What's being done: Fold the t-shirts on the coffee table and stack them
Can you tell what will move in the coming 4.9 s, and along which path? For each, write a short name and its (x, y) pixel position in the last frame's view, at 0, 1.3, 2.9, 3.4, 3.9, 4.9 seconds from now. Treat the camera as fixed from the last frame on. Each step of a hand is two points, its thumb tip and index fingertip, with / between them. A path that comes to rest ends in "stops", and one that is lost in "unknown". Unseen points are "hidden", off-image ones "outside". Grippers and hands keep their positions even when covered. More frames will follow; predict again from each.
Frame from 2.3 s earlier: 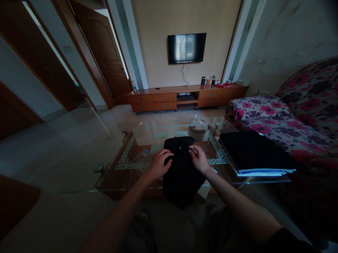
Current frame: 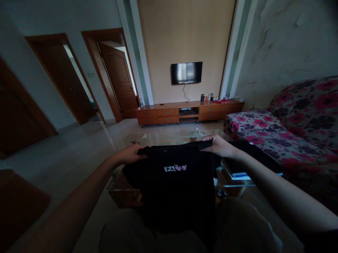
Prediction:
black t-shirt with pink and white logo: (177, 188) (176, 175) (176, 163) (178, 166) (179, 167) (178, 170)
left hand: (148, 158)/(147, 158) (123, 140)/(124, 139) (142, 128)/(140, 131) (151, 136)/(150, 138) (163, 145)/(163, 147) (165, 153)/(162, 149)
right hand: (201, 151)/(202, 151) (226, 139)/(232, 141) (207, 122)/(211, 125) (199, 135)/(204, 137) (189, 144)/(190, 145) (187, 149)/(190, 146)

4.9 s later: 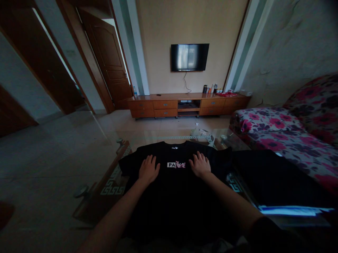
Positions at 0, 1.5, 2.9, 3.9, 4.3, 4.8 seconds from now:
black t-shirt with pink and white logo: (177, 191) (175, 196) stops
left hand: (158, 164)/(155, 157) (126, 172)/(123, 175) (149, 181)/(146, 169) (150, 179)/(145, 168) stops
right hand: (190, 159)/(194, 154) (194, 173)/(198, 163) (194, 173)/(198, 163) (199, 167)/(201, 160) (223, 167)/(235, 166) (223, 169)/(228, 167)

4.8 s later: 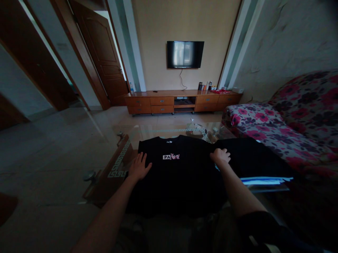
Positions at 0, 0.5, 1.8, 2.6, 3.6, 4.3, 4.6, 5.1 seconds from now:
right hand: (213, 154)/(216, 153) (213, 154)/(213, 150) (199, 161)/(190, 158) (199, 158)/(197, 151) (190, 150)/(190, 144) (185, 148)/(193, 138) (185, 147)/(192, 139) (183, 144)/(194, 138)

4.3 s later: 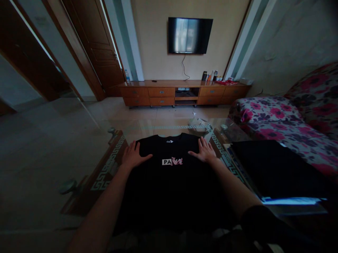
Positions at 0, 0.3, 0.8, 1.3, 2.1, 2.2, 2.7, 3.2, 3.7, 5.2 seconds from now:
black t-shirt with pink and white logo: (173, 184) (173, 184) (173, 183) (173, 183) (175, 192) (175, 193) (177, 187) (178, 175) (179, 173) (182, 179)
left hand: (150, 155)/(138, 143) (150, 152)/(139, 142) (156, 152)/(149, 142) (148, 152)/(139, 143) (139, 172)/(141, 161) (138, 179)/(138, 165) (147, 182)/(143, 167) (156, 155)/(152, 145) (153, 146)/(151, 142) (172, 245)/(181, 208)
right hand: (190, 151)/(200, 139) (190, 150)/(199, 139) (188, 146)/(201, 138) (191, 145)/(201, 138) (211, 162)/(209, 156) (211, 173)/(211, 161) (209, 175)/(211, 162) (204, 152)/(207, 143) (206, 145)/(209, 139) (194, 221)/(184, 205)

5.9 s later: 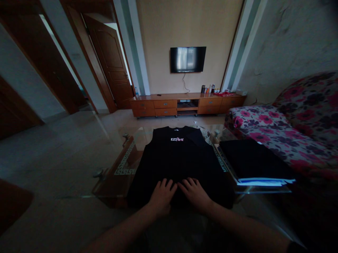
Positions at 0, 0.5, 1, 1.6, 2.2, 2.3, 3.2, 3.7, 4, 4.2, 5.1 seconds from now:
black t-shirt with pink and white logo: (178, 165) (179, 165) (178, 164) (179, 162) (178, 162) (178, 162) (179, 159) (179, 159) (178, 159) stops
left hand: (170, 206)/(177, 185) (170, 195)/(178, 184) (169, 199)/(179, 181) (167, 193)/(175, 182) (168, 192)/(171, 187) (168, 194)/(172, 185) (160, 185)/(164, 188) (157, 193)/(162, 196) (158, 189)/(161, 192) (151, 186)/(156, 188) (135, 172)/(142, 169)
right hand: (187, 195)/(178, 184) (194, 199)/(187, 191) (194, 190)/(186, 184) (191, 195)/(183, 185) (185, 192)/(179, 184) (186, 190)/(179, 184) (199, 182)/(193, 183) (206, 189)/(201, 194) (208, 186)/(201, 189) (210, 180)/(201, 179) (228, 167)/(223, 164)

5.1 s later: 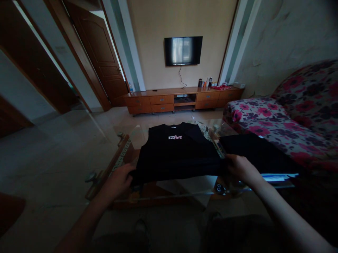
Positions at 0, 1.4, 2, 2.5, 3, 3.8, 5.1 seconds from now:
black t-shirt with pink and white logo: (177, 156) (177, 176) (177, 169) (177, 169) (177, 169) (177, 167) (176, 162)
left hand: (129, 177)/(138, 172) (100, 192)/(104, 188) (136, 160)/(133, 157) (132, 169)/(134, 167) (134, 165)/(137, 161) (137, 163)/(139, 157) (171, 185)/(171, 169)
right hand: (231, 166)/(225, 162) (255, 176)/(252, 174) (216, 154)/(218, 145) (220, 161)/(215, 159) (219, 160)/(213, 155) (216, 159)/(213, 151) (182, 178)/(182, 165)

